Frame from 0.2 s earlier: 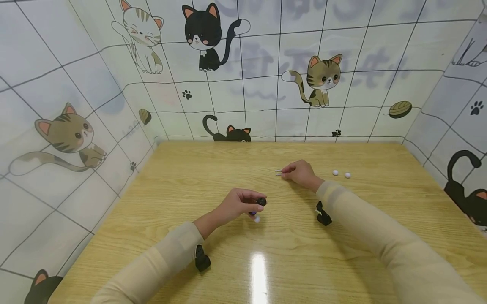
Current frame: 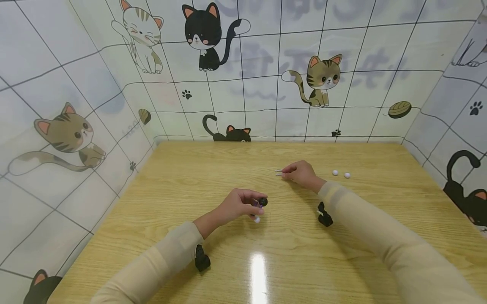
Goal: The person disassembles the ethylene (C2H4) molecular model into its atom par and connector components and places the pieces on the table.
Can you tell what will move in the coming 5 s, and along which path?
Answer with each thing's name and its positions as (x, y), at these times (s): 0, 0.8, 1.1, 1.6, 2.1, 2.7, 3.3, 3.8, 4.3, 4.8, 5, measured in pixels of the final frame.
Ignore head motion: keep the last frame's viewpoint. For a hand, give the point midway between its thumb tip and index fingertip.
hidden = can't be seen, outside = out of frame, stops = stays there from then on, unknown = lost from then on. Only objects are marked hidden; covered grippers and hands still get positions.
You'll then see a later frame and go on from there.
black carbon atom ball: (263, 202) (264, 202) (265, 202) (266, 201) (267, 200) (270, 200) (269, 199) (270, 200) (273, 199) (272, 200) (270, 201)
white hydrogen atom ball: (257, 220) (256, 221) (255, 222) (254, 224) (254, 223) (252, 221) (249, 217) (244, 210) (251, 217) (249, 217) (246, 217)
black ball model section with connectors: (254, 211) (253, 212) (252, 212) (254, 211) (254, 210) (255, 209) (255, 207) (252, 202) (254, 206) (251, 204) (250, 203)
left hand: (267, 205) (267, 205) (268, 205) (267, 204) (266, 203) (268, 203) (267, 202) (263, 195) (267, 201) (270, 203) (269, 205)
right hand: (286, 174) (282, 180) (275, 189) (270, 200) (268, 202) (271, 203) stops

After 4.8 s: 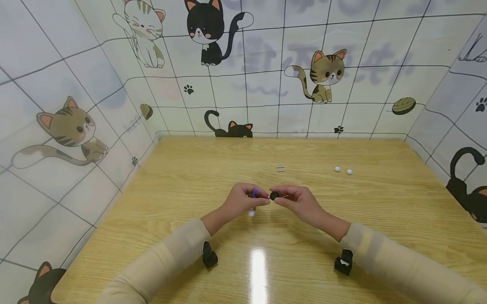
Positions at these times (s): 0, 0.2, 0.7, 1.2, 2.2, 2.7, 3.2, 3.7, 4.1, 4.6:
black carbon atom ball: (274, 196) (273, 198) (272, 199) (274, 197) (280, 200) (282, 203) (301, 193) (319, 187) (330, 184) (332, 187)
right hand: (276, 195) (275, 197) (275, 198) (276, 197) (282, 200) (284, 202) (302, 191) (323, 186) (332, 183) (335, 186)

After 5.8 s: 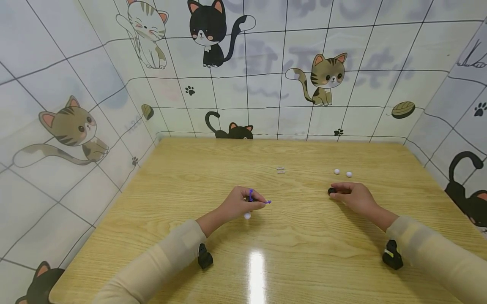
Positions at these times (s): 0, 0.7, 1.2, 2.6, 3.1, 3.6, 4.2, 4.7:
long purple connector: (266, 202) (267, 202) (271, 205) (278, 205) (276, 204) (275, 205) (279, 200) (287, 192)
long purple connector: (251, 195) (252, 195) (257, 198) (264, 198) (264, 197) (262, 196) (258, 195) (255, 191)
white hydrogen atom ball: (247, 216) (251, 218) (254, 220) (262, 220) (261, 218) (259, 217) (256, 216) (250, 211)
black ball model section with connectors: (251, 200) (253, 202) (258, 204) (265, 205) (265, 204) (264, 203) (261, 201) (257, 198)
right hand: (334, 191) (341, 186) (340, 183) (285, 203) (282, 204) (282, 206) (289, 203) (295, 194)

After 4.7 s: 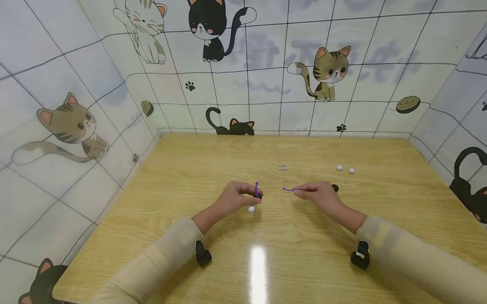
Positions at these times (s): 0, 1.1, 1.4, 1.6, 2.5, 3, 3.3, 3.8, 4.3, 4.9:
long purple connector: (289, 189) (278, 188) stops
long purple connector: (256, 188) (261, 186) (263, 186) (264, 187) (267, 190) (269, 192) (272, 194) (273, 196) stops
white hydrogen atom ball: (251, 209) (244, 194) (245, 192) (246, 190) (247, 188) (249, 188) (251, 188) (253, 188) stops
right hand: (297, 191) (285, 188) (284, 189) (284, 190) (284, 190) (284, 186) (282, 190) (279, 197) stops

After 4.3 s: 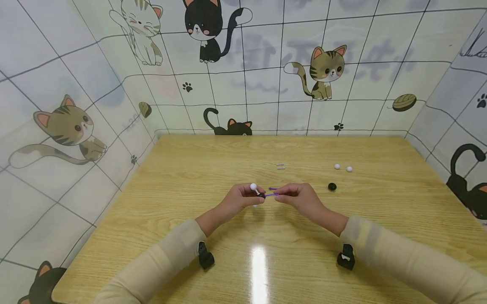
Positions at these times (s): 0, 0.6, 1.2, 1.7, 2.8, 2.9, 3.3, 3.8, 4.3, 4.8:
long purple connector: (272, 195) (272, 198) (287, 190) (278, 194) stops
white hydrogen atom ball: (253, 187) (254, 187) (241, 184) (249, 185) (256, 184) (257, 185) (259, 188) (264, 193) (267, 194) (268, 195)
black ball model section with connectors: (262, 196) (262, 198) (249, 194) (254, 196) (253, 194) (253, 195) (254, 197) (254, 199) stops
left hand: (267, 197) (267, 199) (254, 197) (259, 198) (261, 196) (262, 196) (262, 199) (264, 202) (266, 201) (268, 203)
right hand: (278, 196) (278, 198) (296, 190) (286, 194) (283, 196) (283, 196) (283, 196) (286, 194) (283, 193) (278, 196)

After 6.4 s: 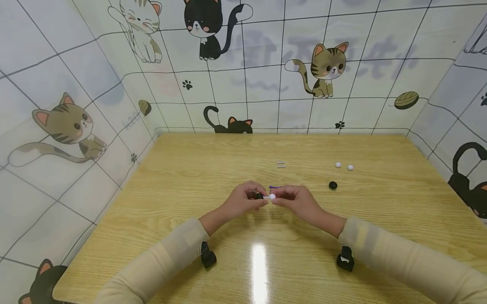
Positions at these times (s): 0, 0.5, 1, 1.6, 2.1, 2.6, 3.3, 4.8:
white hydrogen atom ball: (272, 197) (274, 196) (276, 196) (279, 196) (311, 182) (340, 168) (361, 169) hidden
right hand: (274, 198) (275, 197) (277, 198) (282, 197) (313, 182) (342, 167) (363, 169) (353, 164)

